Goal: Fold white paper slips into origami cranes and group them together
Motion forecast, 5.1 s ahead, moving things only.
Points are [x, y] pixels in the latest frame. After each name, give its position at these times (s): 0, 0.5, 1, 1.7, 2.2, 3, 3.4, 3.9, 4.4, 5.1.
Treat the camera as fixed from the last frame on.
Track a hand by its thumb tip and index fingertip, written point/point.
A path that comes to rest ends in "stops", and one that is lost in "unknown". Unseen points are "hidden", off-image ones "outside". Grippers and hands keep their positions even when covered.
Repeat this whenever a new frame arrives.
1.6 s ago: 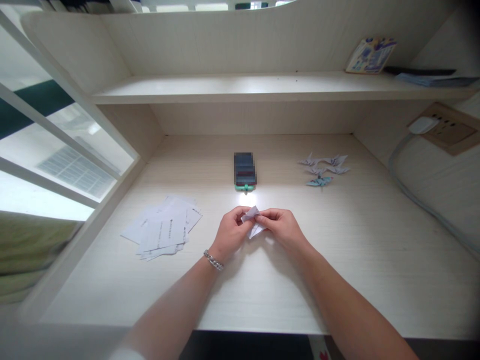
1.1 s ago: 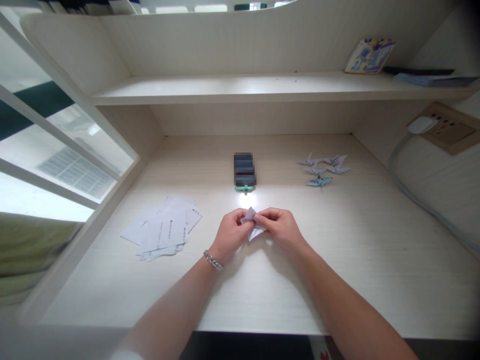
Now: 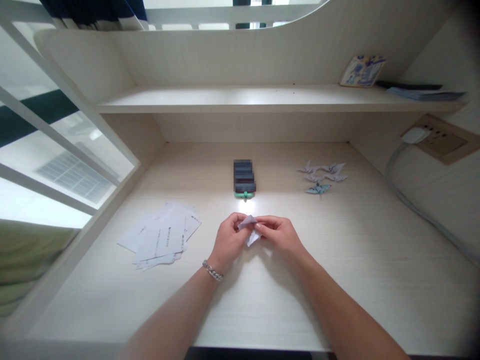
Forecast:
folded white paper slip: [250, 228] [252, 230] [256, 227] [258, 229] [260, 228] [257, 231] [256, 232] [256, 242] [257, 250] [256, 249]
left hand: [254, 225]/[252, 222] [253, 229]/[252, 221] [248, 220]/[255, 218] [253, 223]/[257, 220] [256, 226]/[257, 222] [255, 226]/[255, 224] [255, 227]/[255, 225] [257, 236]/[258, 238] [257, 247]/[254, 251] [258, 246]/[253, 251]

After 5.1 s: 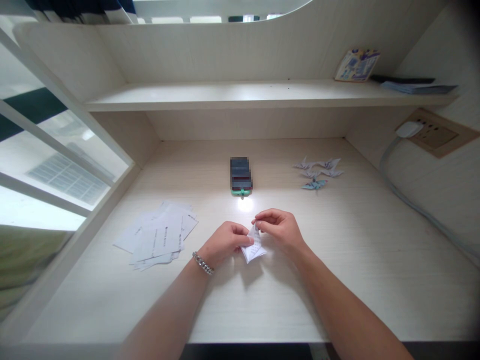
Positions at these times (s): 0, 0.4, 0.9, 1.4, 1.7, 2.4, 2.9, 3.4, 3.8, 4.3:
folded white paper slip: [253, 246] [255, 247] [253, 248] [255, 248] [256, 248] [255, 248] [257, 246] [256, 248] [253, 231] [253, 227]
left hand: [255, 243]/[251, 247] [255, 245]/[252, 250] [254, 242]/[253, 247] [254, 243]/[254, 248] [256, 241]/[256, 246] [256, 238]/[250, 250] [257, 237]/[255, 246] [257, 240]/[254, 248] [254, 226]/[254, 231] [254, 226]/[255, 222]
right hand: [257, 224]/[256, 220] [259, 226]/[256, 220] [253, 232]/[251, 229] [254, 228]/[255, 232] [255, 226]/[256, 232] [254, 225]/[256, 231] [258, 216]/[255, 216] [254, 227]/[254, 224] [255, 220]/[251, 218] [253, 227]/[252, 220]

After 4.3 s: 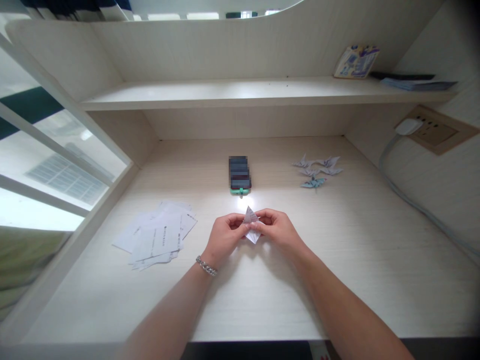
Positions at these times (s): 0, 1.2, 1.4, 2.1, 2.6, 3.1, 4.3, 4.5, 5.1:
folded white paper slip: [252, 226] [250, 229] [251, 229] [250, 221] [257, 224] [257, 224] [251, 217] stops
left hand: [253, 225]/[254, 221] [246, 224]/[249, 220] [246, 223]/[251, 221] [254, 227]/[251, 221] [255, 228]/[254, 234] [253, 227]/[253, 233] [246, 218]/[246, 219] [247, 219]/[246, 218] [245, 218]/[243, 215]
right hand: [252, 226]/[251, 219] [258, 223]/[253, 218] [256, 223]/[252, 219] [255, 219]/[259, 208] [255, 217]/[255, 216] [264, 206]/[256, 220] [257, 218]/[257, 218] [256, 220]/[253, 215] [254, 220]/[249, 217]

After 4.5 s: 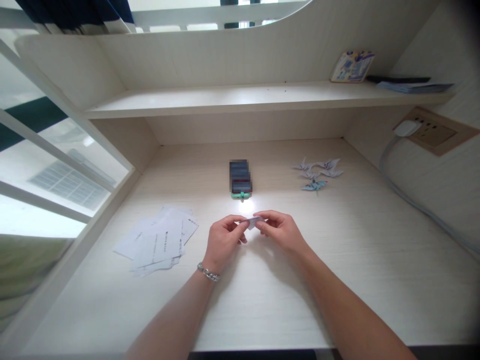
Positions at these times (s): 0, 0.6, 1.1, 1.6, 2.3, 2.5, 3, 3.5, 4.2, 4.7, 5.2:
folded white paper slip: [253, 221] [251, 221] [250, 220] [249, 220] [248, 228] [248, 235] [248, 231] [244, 226] [249, 230] stops
left hand: [249, 223]/[248, 222] [247, 222]/[244, 219] [248, 224]/[245, 217] [243, 223]/[244, 215] [254, 233]/[250, 211] [256, 235]/[256, 223] [254, 230]/[256, 224] [243, 226]/[244, 231] [246, 233]/[250, 220] [250, 222]/[249, 220] [252, 224]/[252, 222]
right hand: [257, 224]/[255, 219] [256, 224]/[251, 221] [257, 226]/[252, 220] [259, 226]/[254, 218] [260, 224]/[255, 220] [258, 228]/[254, 226] [257, 226]/[253, 227] [244, 239]/[247, 226] [259, 228]/[250, 222] [255, 223]/[248, 221] [255, 225]/[251, 223]

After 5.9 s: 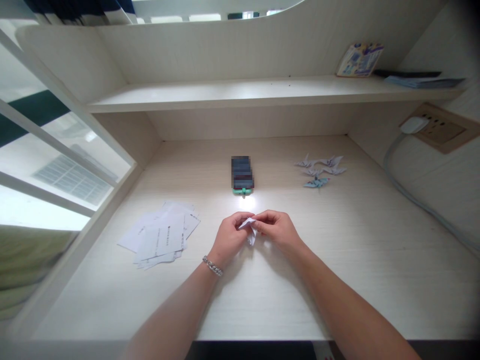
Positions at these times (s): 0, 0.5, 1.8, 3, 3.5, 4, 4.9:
folded white paper slip: [250, 228] [251, 224] [241, 217] [240, 216] [244, 218] [249, 225] [251, 225]
left hand: [254, 228]/[256, 217] [255, 230]/[256, 214] [246, 217]/[239, 204] [245, 217]/[237, 204] [250, 218]/[245, 207] [248, 233]/[254, 211] [257, 229]/[262, 229]
right hand: [253, 224]/[251, 221] [258, 220]/[254, 219] [247, 228]/[249, 232] [249, 226]/[249, 232] [256, 220]/[255, 217] [258, 224]/[250, 217] [257, 221]/[253, 223]

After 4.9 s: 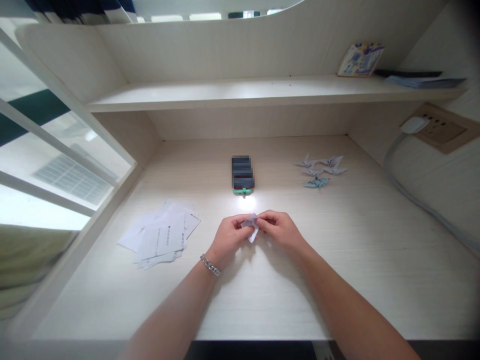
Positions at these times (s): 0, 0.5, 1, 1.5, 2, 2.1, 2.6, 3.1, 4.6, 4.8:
folded white paper slip: [251, 225] [252, 228] [252, 229] [254, 230] [256, 234] [256, 233] [251, 224] [251, 224] [255, 221] [257, 220]
left hand: [257, 229]/[263, 229] [258, 231]/[258, 237] [259, 228]/[259, 237] [258, 230]/[256, 235] [259, 235]/[258, 240] [260, 234]/[258, 239] [255, 220]/[254, 221] [256, 220]/[254, 220] [253, 221]/[256, 213] [249, 215]/[255, 212]

